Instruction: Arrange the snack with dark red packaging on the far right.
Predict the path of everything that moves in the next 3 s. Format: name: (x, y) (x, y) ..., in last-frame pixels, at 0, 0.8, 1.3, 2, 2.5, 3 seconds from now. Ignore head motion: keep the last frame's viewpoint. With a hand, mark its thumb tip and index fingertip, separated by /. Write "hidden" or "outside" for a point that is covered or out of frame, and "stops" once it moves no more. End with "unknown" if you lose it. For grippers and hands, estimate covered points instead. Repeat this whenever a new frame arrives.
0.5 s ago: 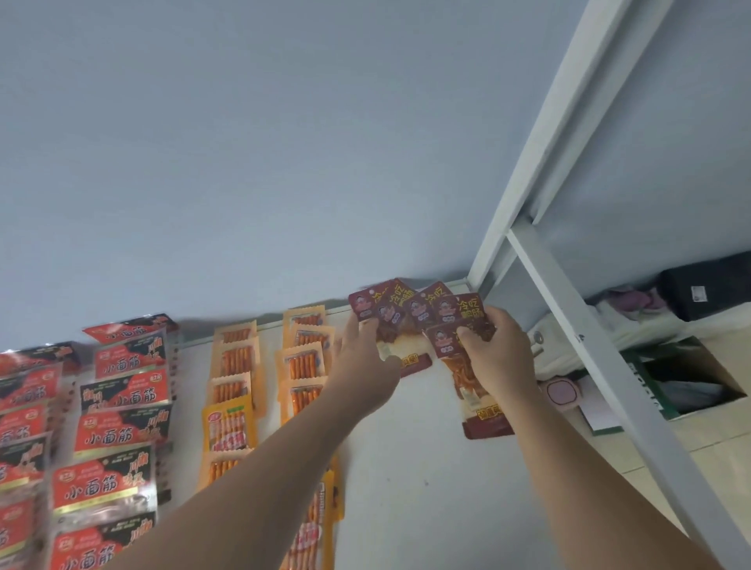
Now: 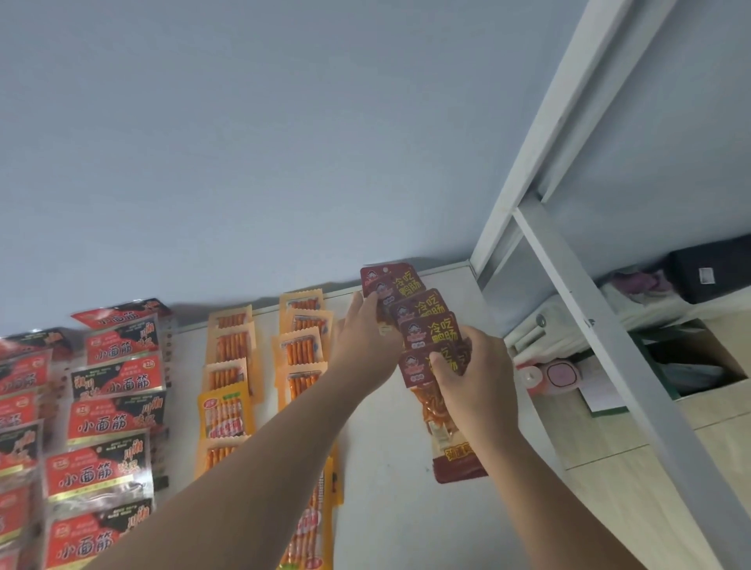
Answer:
dark red snack packet: (419, 310) (400, 331) stops
dark red snack packet: (431, 334) (416, 351) (406, 363) stops
dark red snack packet: (447, 411) (426, 441) (421, 445) (422, 448) (436, 494) (437, 555)
left hand: (402, 321)/(394, 298) (400, 347)/(394, 310) (407, 395)/(388, 342) (400, 475)/(381, 424) (409, 518)/(402, 468) outside/(394, 530)
right hand: (429, 349)/(459, 327) (407, 329)/(416, 310) (425, 380)/(438, 349) (436, 436)/(453, 416) (461, 475)/(469, 449) (462, 542)/(474, 501)

